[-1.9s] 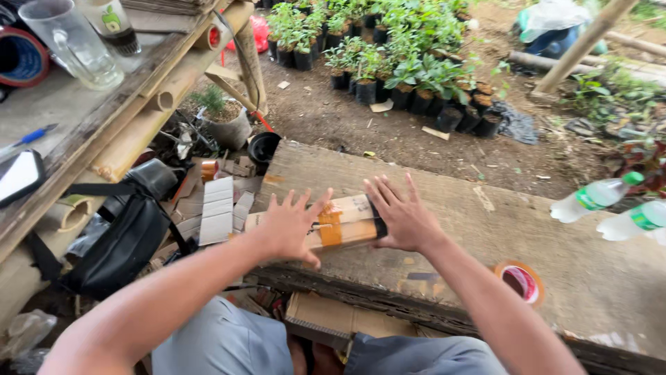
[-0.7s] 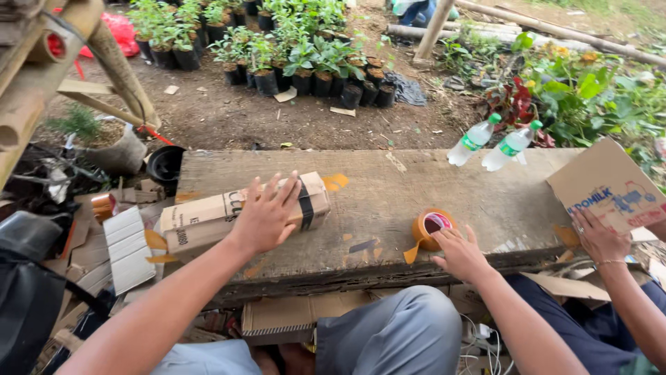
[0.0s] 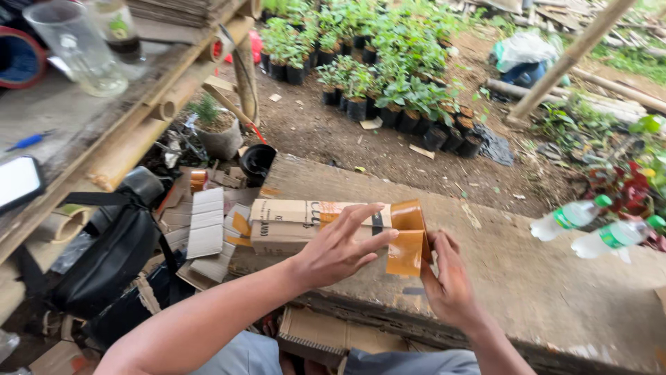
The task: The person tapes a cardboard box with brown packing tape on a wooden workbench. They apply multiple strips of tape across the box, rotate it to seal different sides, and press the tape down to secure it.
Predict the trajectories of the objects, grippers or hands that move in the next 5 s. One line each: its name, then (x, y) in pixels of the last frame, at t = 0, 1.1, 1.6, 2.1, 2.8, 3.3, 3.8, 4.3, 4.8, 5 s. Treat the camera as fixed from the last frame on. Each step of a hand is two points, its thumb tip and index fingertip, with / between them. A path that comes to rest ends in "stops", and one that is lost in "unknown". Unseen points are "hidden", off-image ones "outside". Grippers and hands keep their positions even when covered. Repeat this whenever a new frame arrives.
cardboard box: (321, 226) (321, 226) (321, 227) (329, 221) (325, 227) (336, 231) (333, 220) (339, 213) (336, 230) (336, 229)
brown packing tape roll: (414, 234) (401, 258) (407, 234) (408, 237) (388, 277) (390, 284) (395, 284) (394, 271) (392, 276) (392, 268)
left hand: (377, 262)/(396, 232) (387, 193)/(381, 203) (380, 200)/(370, 191) (358, 257)/(388, 202) (365, 252)/(391, 215) (372, 253)/(388, 213) (368, 243)/(380, 211) (375, 238)/(385, 197) (376, 235)/(374, 204) (373, 230)/(375, 202)
right hand: (415, 260)/(418, 240) (388, 258)/(383, 259) (403, 238)/(394, 240) (398, 240)/(388, 239) (395, 268)/(380, 277) (392, 273)/(378, 281) (399, 269)/(383, 275) (397, 260)/(383, 267) (397, 265)/(383, 274) (399, 261)/(385, 267)

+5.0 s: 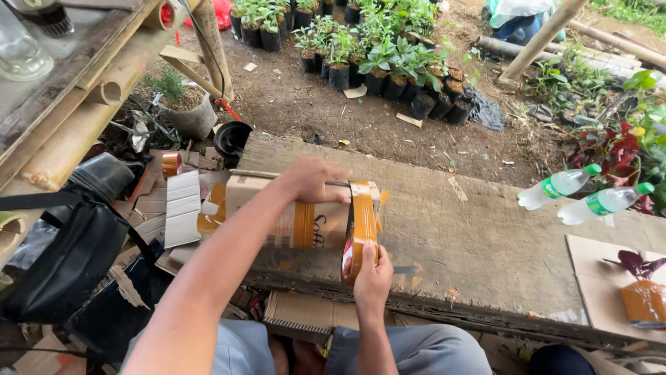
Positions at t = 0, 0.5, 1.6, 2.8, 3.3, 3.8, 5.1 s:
cardboard box: (302, 213) (294, 212) (291, 216) (296, 206) (295, 197) (320, 193) (302, 197)
brown packing tape roll: (357, 256) (355, 249) (354, 270) (373, 222) (372, 207) (370, 247) (357, 263)
left hand: (345, 210)/(348, 178) (322, 252)/(346, 195) (333, 243)/(347, 190) (345, 239)/(353, 179) (343, 223)/(349, 176) (353, 216)/(359, 173) (338, 233)/(343, 168)
right hand: (371, 243)/(358, 250) (368, 227)/(354, 236) (365, 260)/(351, 265) (384, 216)/(374, 213) (387, 195)/(373, 194) (380, 247)/(368, 253) (365, 236)/(353, 248)

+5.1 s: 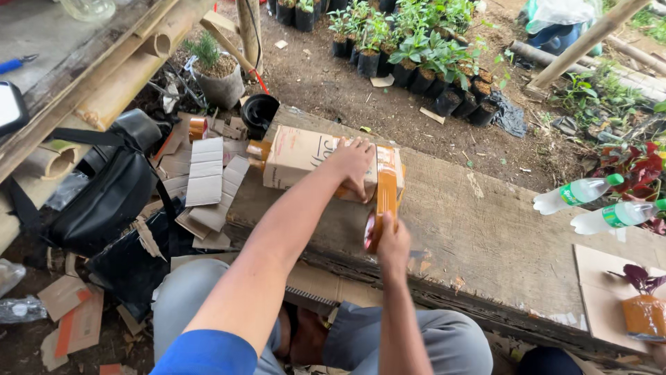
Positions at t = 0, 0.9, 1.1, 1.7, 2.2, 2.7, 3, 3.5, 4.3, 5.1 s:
cardboard box: (333, 166) (332, 172) (332, 172) (332, 172) (332, 172) (332, 172) (332, 166) (321, 167) (360, 146) (375, 165)
brown packing tape roll: (380, 231) (384, 250) (376, 251) (372, 271) (374, 271) (372, 268) (322, 322) (287, 316) (318, 289) (317, 298)
small dark cutter blade: (416, 254) (416, 254) (413, 254) (407, 253) (394, 216) (412, 256) stops
left hand: (361, 205)/(373, 144) (377, 229)/(396, 203) (378, 263)/(381, 222) (379, 259)/(383, 234) (381, 250)/(383, 237) (380, 253)/(383, 238) (354, 312)/(355, 298) (298, 332)/(337, 329) (306, 299)/(334, 299) (300, 313)/(328, 308)
right hand: (391, 206)/(377, 218) (392, 251)/(385, 244) (393, 255)/(387, 237) (413, 259)/(414, 252) (401, 222)/(400, 217) (386, 215)/(392, 188) (364, 209)/(362, 169) (342, 214)/(330, 156) (344, 175)/(340, 121) (314, 205)/(302, 164)

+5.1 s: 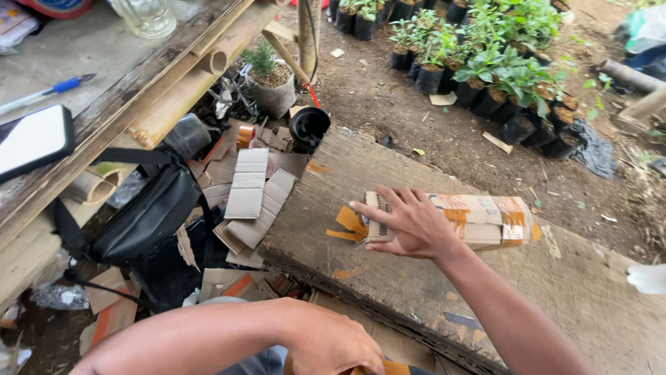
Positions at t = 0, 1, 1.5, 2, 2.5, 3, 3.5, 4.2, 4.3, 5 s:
cardboard box: (447, 221) (463, 229) (463, 229) (463, 229) (477, 229) (481, 235) (475, 245) (452, 214) stops
brown packing tape roll: (359, 370) (391, 279) (401, 294) (398, 261) (411, 261) (397, 278) (394, 292) (391, 267) stops
left hand: outside (399, 261)/(379, 193) (402, 225)/(398, 225) (400, 161)/(391, 164) (386, 209)/(417, 181) (376, 231)/(422, 193) (387, 233)/(413, 190) (380, 176)/(397, 171) (393, 187)/(390, 180) (418, 243)/(452, 179)
right hand: (366, 250)/(360, 202) (419, 248)/(414, 232) (396, 297)/(395, 284) (405, 244)/(395, 245) (418, 244)/(406, 249) (404, 264)/(391, 271) (406, 275)/(390, 281) (404, 246)/(389, 254) (404, 247)/(389, 255) (404, 252)/(390, 261)

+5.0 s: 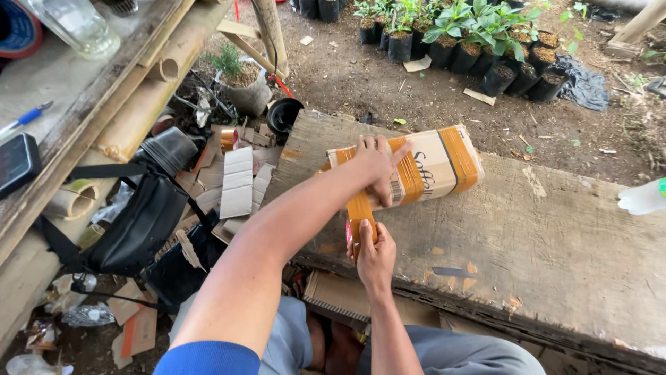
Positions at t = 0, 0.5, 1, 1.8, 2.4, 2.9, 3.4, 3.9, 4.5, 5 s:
cardboard box: (406, 169) (405, 171) (402, 188) (398, 184) (396, 200) (380, 174) (367, 176) (366, 178) (392, 183) (390, 187)
brown packing tape roll: (360, 235) (362, 242) (359, 265) (349, 249) (343, 255) (316, 173) (314, 186) (325, 249) (338, 267) (350, 286)
left hand: (386, 205)/(410, 134) (384, 205)/(407, 136) (378, 215)/(392, 152) (372, 227)/(425, 176) (364, 215)/(419, 165) (304, 203)/(293, 137) (312, 231)/(290, 157) (312, 230)/(292, 155) (336, 229)/(338, 160) (328, 236)/(354, 215)
right hand: (366, 216)/(357, 227) (368, 214)/(359, 226) (367, 239)/(354, 251) (357, 241)/(347, 250) (349, 237)/(337, 241) (317, 158)/(311, 162) (317, 162)/(311, 173) (328, 229)/(321, 239) (345, 246)/(337, 256) (352, 273)/(350, 275)

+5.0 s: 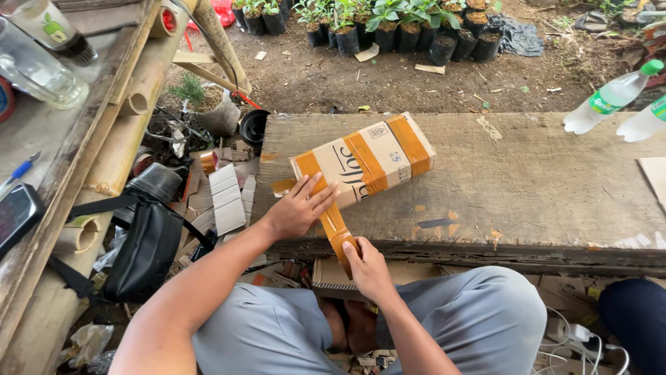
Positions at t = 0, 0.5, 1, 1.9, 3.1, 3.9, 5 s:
cardboard box: (363, 161) (357, 166) (357, 166) (357, 166) (357, 166) (357, 166) (328, 184)
brown packing tape roll: (349, 255) (343, 259) (323, 258) (324, 257) (331, 275) (435, 213) (443, 215)
small dark cutter blade: (434, 223) (434, 223) (433, 227) (370, 222) (388, 221) stops
left hand: (319, 218)/(337, 191) (336, 255)/(324, 223) (336, 259)/(332, 235) (332, 251)/(338, 230) (339, 304)/(362, 257) (324, 272)/(335, 223) (281, 211)/(294, 168)
right hand: (347, 242)/(347, 247) (351, 267)/(342, 247) (427, 237)/(419, 219) (359, 217)/(358, 217) (356, 204)/(352, 188) (459, 225)/(446, 221) (407, 190)/(428, 138)

